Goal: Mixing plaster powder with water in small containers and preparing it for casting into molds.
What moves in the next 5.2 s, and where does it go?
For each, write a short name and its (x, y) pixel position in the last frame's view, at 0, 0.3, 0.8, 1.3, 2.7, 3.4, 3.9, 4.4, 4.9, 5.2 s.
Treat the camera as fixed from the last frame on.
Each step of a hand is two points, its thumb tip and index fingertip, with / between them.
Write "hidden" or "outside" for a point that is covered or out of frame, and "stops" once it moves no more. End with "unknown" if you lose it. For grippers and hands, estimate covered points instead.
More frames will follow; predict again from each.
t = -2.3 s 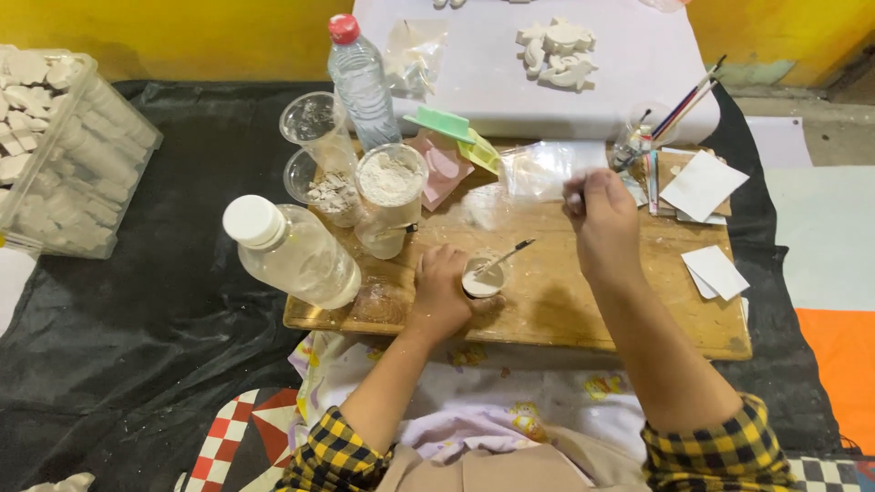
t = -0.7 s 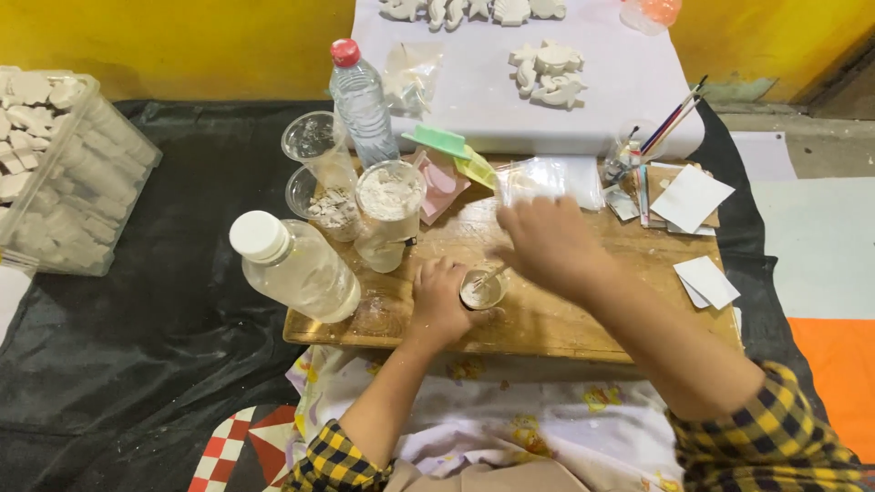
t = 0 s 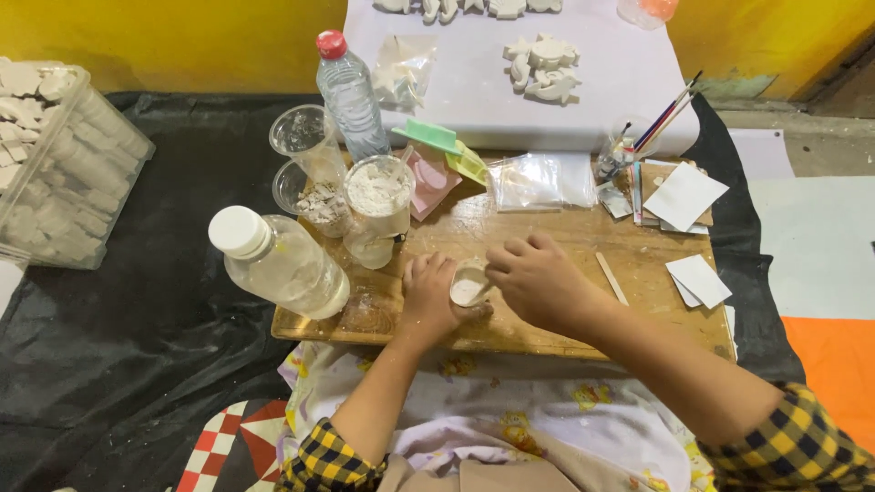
thin black-tipped stirring stick: (485, 287) (486, 273) (489, 281) (487, 284) (492, 284) (475, 274) (473, 271) (488, 276) (485, 288) (486, 279)
right hand: (503, 284)/(504, 285) (504, 257)/(497, 259) (511, 265)/(505, 273) (507, 273)/(502, 282) (518, 264)/(515, 277) (491, 264)/(487, 272) (498, 257)/(491, 266) (514, 258)/(505, 269) (500, 269)/(496, 283) (511, 258)/(503, 271)

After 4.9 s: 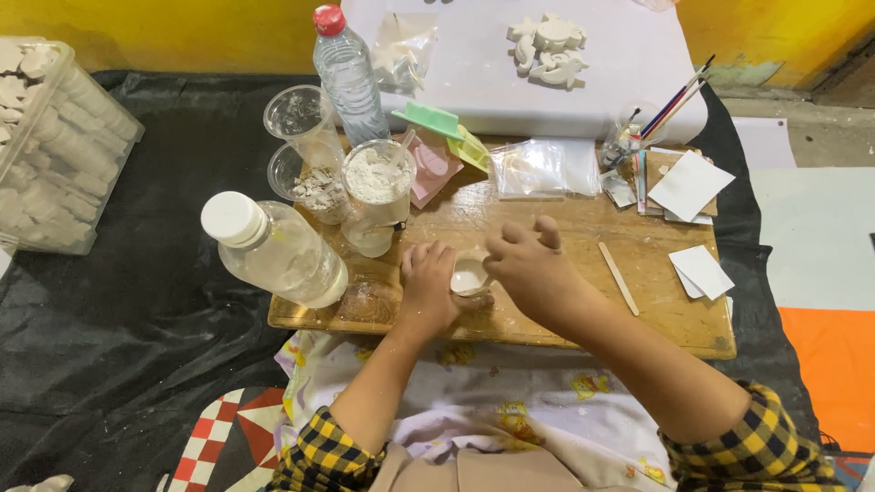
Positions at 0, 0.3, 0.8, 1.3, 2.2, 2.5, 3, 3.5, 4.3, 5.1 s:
thin black-tipped stirring stick: (487, 279) (488, 270) (489, 280) (480, 281) (488, 278) (491, 277) (499, 264) (499, 264) (499, 264) (473, 264)
green silicone mold: (428, 118) (428, 118) (428, 118) (428, 118) (428, 118) (428, 118) (432, 117) (476, 71) (527, 232) (541, 228)
left hand: (477, 298)/(457, 264) (482, 303)/(461, 265) (489, 300)/(458, 266) (494, 303)/(459, 266) (488, 300)/(457, 267) (494, 303)/(459, 266) (494, 292)/(466, 264) (492, 291)/(466, 259) (480, 293)/(460, 263) (483, 294)/(458, 265)
right hand: (503, 260)/(498, 275) (514, 249)/(505, 262) (516, 266)/(510, 277) (497, 270)/(492, 277) (486, 259)/(479, 273) (516, 263)/(511, 277) (473, 158)/(472, 137) (505, 93)/(514, 90) (518, 267)/(517, 220) (489, 259)/(486, 263)

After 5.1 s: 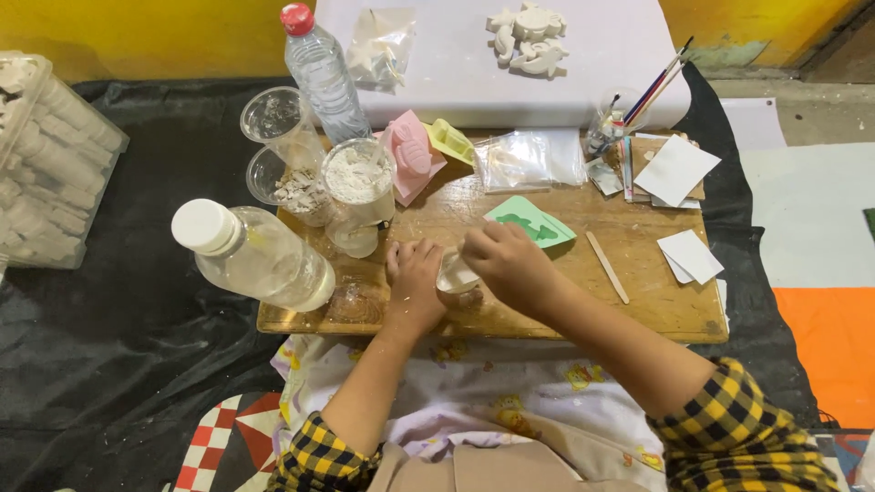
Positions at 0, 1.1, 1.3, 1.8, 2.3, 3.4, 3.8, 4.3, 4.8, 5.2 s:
small clear mixing cup: (458, 272) (456, 271) (458, 271) (458, 270) (452, 266) (488, 211) (495, 214) (504, 219) (498, 224) (508, 221)
thin black-tipped stirring stick: (461, 260) (468, 270) (466, 253) (473, 278) (477, 264) (508, 204) (514, 208) (521, 209) (524, 211) (529, 209)
left hand: (473, 290)/(446, 261) (475, 300)/(448, 260) (475, 298)/(449, 261) (477, 295)/(447, 260) (470, 290)/(449, 249) (509, 232)/(488, 196) (500, 245)/(496, 199) (501, 244)/(502, 202) (492, 248)/(490, 211) (493, 248)/(492, 210)
right hand: (477, 254)/(474, 259) (483, 269)/(480, 276) (491, 243)/(488, 249) (498, 252)/(495, 257) (513, 251)/(500, 252) (529, 194)/(526, 200) (538, 192)/(527, 199) (540, 197)/(534, 203) stops

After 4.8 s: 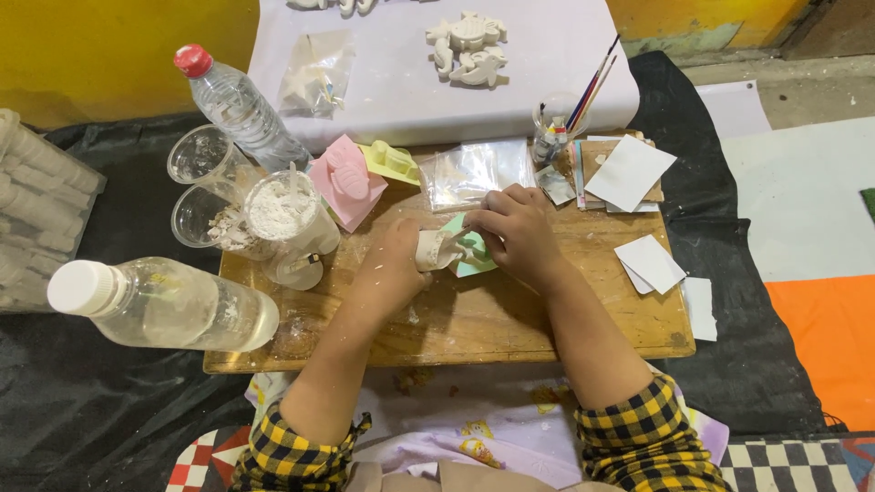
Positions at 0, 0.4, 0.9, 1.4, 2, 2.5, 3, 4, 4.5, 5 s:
small clear mixing cup: (436, 250) (444, 247) (447, 240) (451, 238) (452, 238) (451, 239) (446, 237) stops
thin black-tipped stirring stick: (459, 235) (464, 233) (468, 231) (473, 225) (477, 228) (473, 222) (464, 237) (477, 231) stops
left hand: (431, 276)/(427, 236) (429, 276)/(426, 236) (437, 279)/(426, 237) (460, 279)/(431, 243) (455, 276)/(428, 233) (440, 275)/(434, 228) (437, 262)/(439, 221) (428, 261)/(436, 223) (420, 259)/(427, 226) (443, 264)/(444, 221)
right hand: (474, 221)/(468, 227) (477, 221)/(470, 228) (477, 221)/(474, 227) (482, 220)/(479, 221) (486, 217)/(492, 219) (487, 215)/(483, 216) (473, 231)/(468, 238) (483, 226)/(497, 229) (492, 217)/(502, 222) (492, 218)/(497, 223)

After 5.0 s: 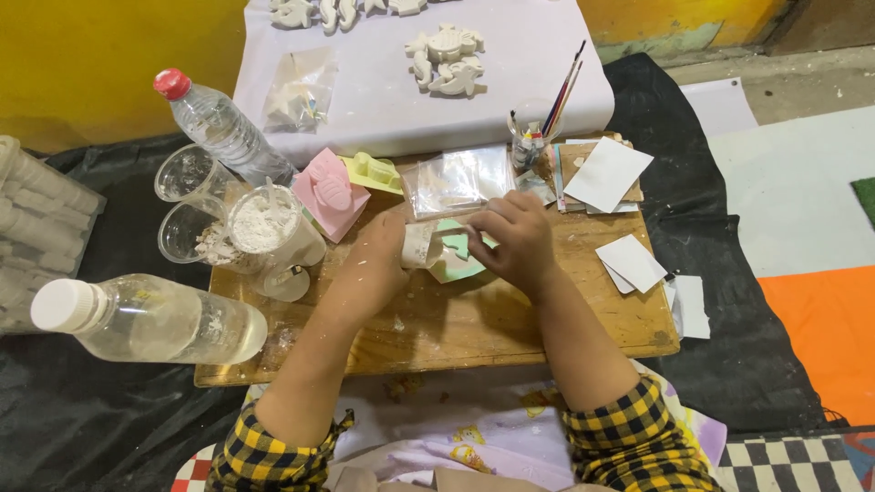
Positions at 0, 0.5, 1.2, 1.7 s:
thin black-tipped stirring stick: (453, 232) (437, 242) (455, 244) (456, 239)
left hand: (421, 273)/(421, 229) (421, 279)/(422, 225) (420, 271)/(415, 238) (403, 273)/(413, 247)
right hand: (469, 226)/(474, 230) (452, 239)/(446, 242) (461, 234)/(474, 241) (472, 228)/(478, 234)

